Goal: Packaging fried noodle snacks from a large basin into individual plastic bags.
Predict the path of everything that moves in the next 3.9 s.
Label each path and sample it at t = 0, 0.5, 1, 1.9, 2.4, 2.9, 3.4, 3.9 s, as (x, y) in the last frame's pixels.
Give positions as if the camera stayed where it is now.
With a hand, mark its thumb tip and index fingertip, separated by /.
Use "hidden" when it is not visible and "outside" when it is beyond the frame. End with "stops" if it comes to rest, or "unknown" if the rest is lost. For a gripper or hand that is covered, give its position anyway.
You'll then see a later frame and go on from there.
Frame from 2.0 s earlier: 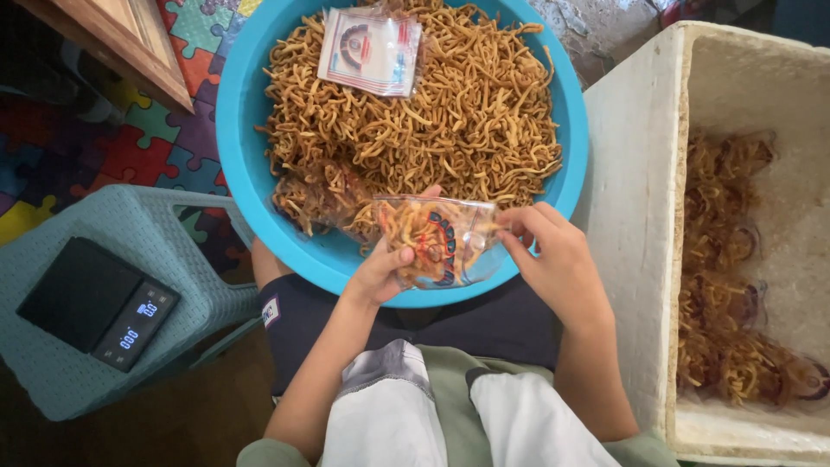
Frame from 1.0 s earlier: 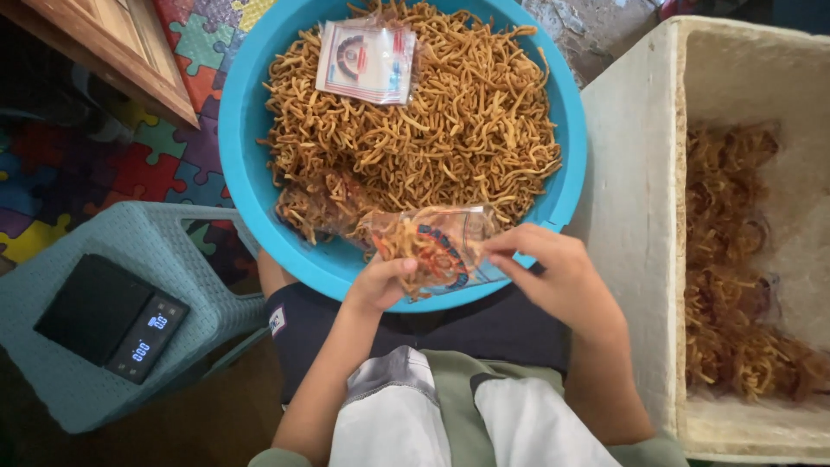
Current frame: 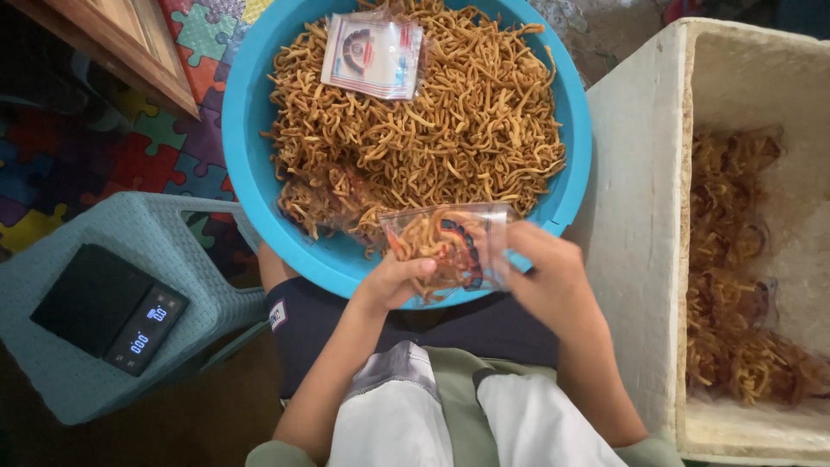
clear printed plastic snack bag: (445, 248) (417, 231) (359, 243) (366, 245) (363, 245) (365, 238) (366, 231) (397, 213)
left hand: (439, 264)/(447, 228) (397, 237)/(415, 214) (330, 243)/(352, 228) (342, 255)/(357, 234) (338, 255)/(354, 235) (340, 248)/(358, 232) (334, 229)/(354, 213) (369, 215)/(398, 188)
right hand: (488, 254)/(492, 256) (514, 205)/(515, 191) (405, 257)/(403, 254) (440, 255)/(438, 249) (500, 196)/(489, 174) (440, 249)/(435, 242) (441, 231)/(443, 234) (512, 144)/(513, 123)

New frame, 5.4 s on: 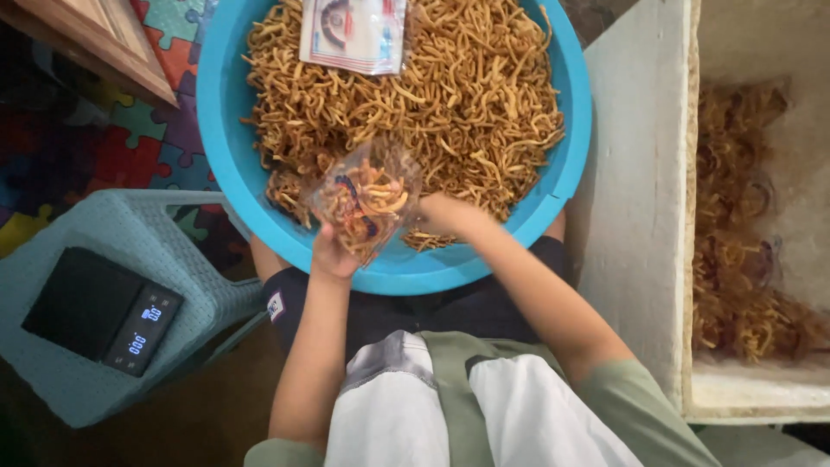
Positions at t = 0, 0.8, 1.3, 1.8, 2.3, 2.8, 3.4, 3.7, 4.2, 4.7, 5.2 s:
clear printed plastic snack bag: (364, 198) (394, 217) (406, 230) (405, 221) (411, 200) (429, 182) (344, 165) (332, 178) (358, 170) stops
clear printed plastic snack bag: hidden hidden hidden hidden hidden hidden hidden hidden (354, 26) (357, 28) (360, 4)
left hand: (326, 216)/(356, 182) (374, 239)/(383, 201) (402, 249)/(412, 214) (393, 245)/(402, 211) (362, 200)/(384, 169) (231, 193)/(231, 182) (284, 193)/(273, 178) (286, 194)/(277, 177) (277, 192)/(278, 180) (276, 195)/(280, 183) (278, 195)/(267, 177)
right hand: (419, 220)/(419, 220) (472, 182)/(467, 172) (423, 221)/(424, 212) (448, 215)/(426, 205) (447, 198)/(455, 220) (457, 177)/(464, 191) (371, 176)/(378, 179) (348, 197)/(359, 187) (367, 89)/(377, 43) (376, 74)/(377, 74) (389, 81)/(410, 85)

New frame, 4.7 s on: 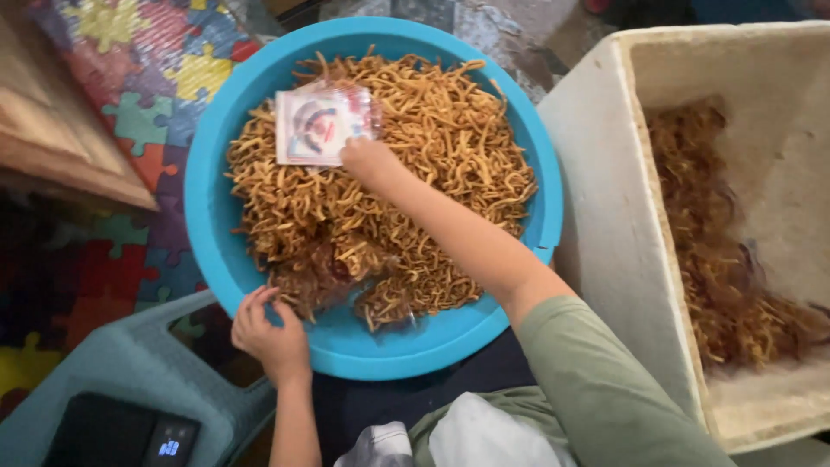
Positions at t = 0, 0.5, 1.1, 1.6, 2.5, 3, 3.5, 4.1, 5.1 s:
clear printed plastic snack bag: (324, 125) (330, 127) (436, 290) (422, 299) (446, 312) (452, 310) (444, 296) (414, 312) (410, 318)
left hand: (275, 305)/(278, 294) (277, 304)/(264, 290) (422, 316)/(409, 329) (430, 304)/(437, 339) (438, 323)/(435, 302) (432, 331)/(441, 291) (455, 348)/(478, 299) (396, 337)/(402, 286) (382, 341)/(384, 295)
right hand: (349, 160)/(350, 160) (368, 186)/(387, 185) (486, 256)/(495, 245) (429, 333)/(443, 318) (467, 305)/(479, 312) (462, 307)/(469, 308) (454, 321)/(449, 318) (461, 273)/(460, 267) (449, 293)/(451, 261)

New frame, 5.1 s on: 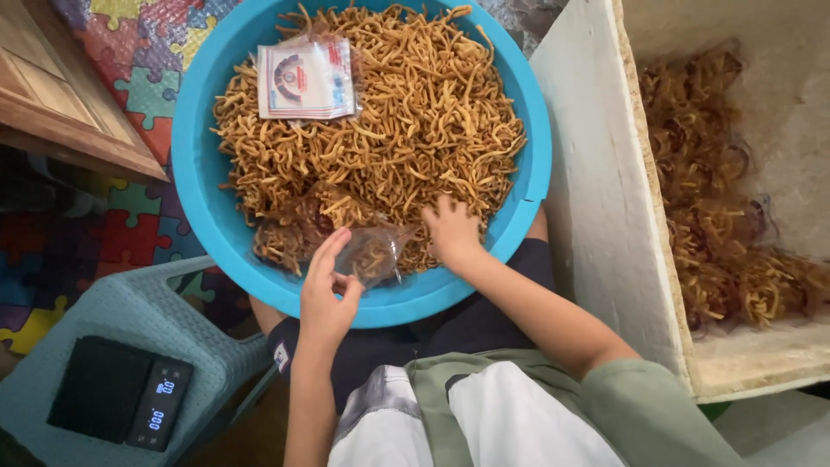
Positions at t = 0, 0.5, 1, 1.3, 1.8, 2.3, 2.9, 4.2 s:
clear printed plastic snack bag: (373, 254) (380, 251) (374, 256) (373, 257) (367, 258) (381, 251) (414, 239) (407, 236)
left hand: (348, 278)/(348, 232) (354, 276)/(357, 230) (348, 278)/(348, 232) (346, 280)/(348, 233) (347, 276)/(349, 235) (374, 265)/(369, 230) (411, 254)/(411, 212) (408, 255)/(393, 208)
right hand: (434, 248)/(436, 216) (414, 263)/(424, 229) (426, 252)/(429, 216) (437, 263)/(429, 232) (439, 249)/(437, 235) (462, 241)/(447, 219) (460, 235)/(436, 222) (427, 200)/(424, 194)

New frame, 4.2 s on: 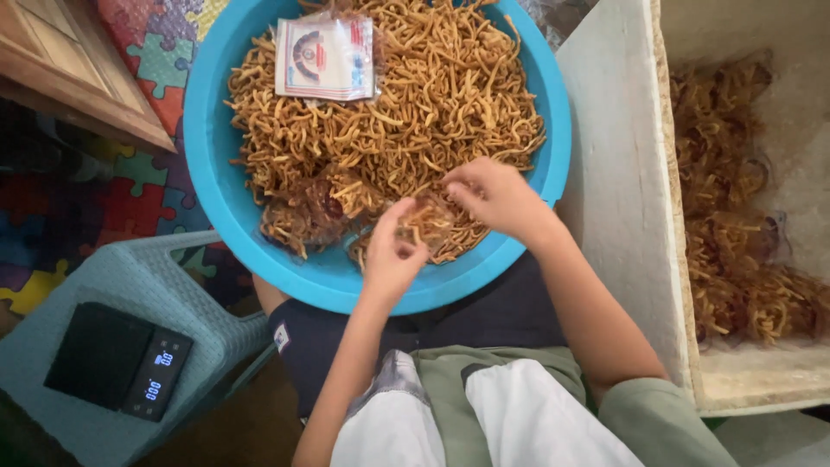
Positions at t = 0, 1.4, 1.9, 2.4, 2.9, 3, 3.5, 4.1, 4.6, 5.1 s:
clear printed plastic snack bag: (423, 224) (401, 226) (410, 231) (415, 237) (403, 230) (404, 232) (392, 232) (399, 235) (404, 237) (405, 233)
left hand: (422, 244)/(411, 195) (396, 247)/(393, 201) (405, 245)/(402, 202) (428, 253)/(419, 208) (403, 249)/(390, 198) (403, 248)/(389, 198) (399, 255)/(372, 202) (400, 252)/(384, 202) (413, 260)/(403, 208) (406, 258)/(393, 206)
right hand: (447, 190)/(443, 184) (463, 234)/(463, 235) (474, 231)/(462, 224) (429, 245)/(405, 224) (450, 184)/(442, 176) (435, 208)/(430, 206) (426, 219)/(425, 221) (444, 212)/(440, 200) (433, 258)/(426, 232) (441, 256)/(423, 238)

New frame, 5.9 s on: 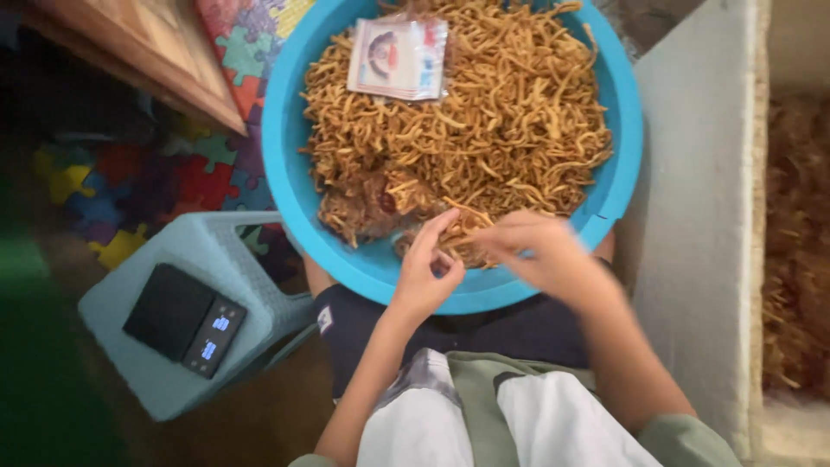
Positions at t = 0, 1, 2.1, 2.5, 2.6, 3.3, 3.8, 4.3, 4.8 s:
clear printed plastic snack bag: (460, 236) (463, 241) (330, 152) (305, 160) stops
clear printed plastic snack bag: hidden hidden hidden hidden (382, 46) (412, 42) (536, 178) (503, 252) (453, 270)
left hand: (460, 264)/(459, 210) (450, 266)/(448, 214) (276, 258)/(260, 241) (305, 216)/(279, 198) (291, 218)/(256, 200) (423, 75)/(417, 59) (526, 267)/(541, 224) (468, 270)/(463, 263) (472, 269)/(463, 302)
right hand: (482, 250)/(470, 239) (477, 245)/(480, 237) (297, 162)/(302, 159) (317, 211)/(283, 174) (373, 202)/(353, 161) (547, 232)/(538, 219) (543, 224)/(548, 182) (532, 241)/(527, 231) (462, 302)/(474, 302)

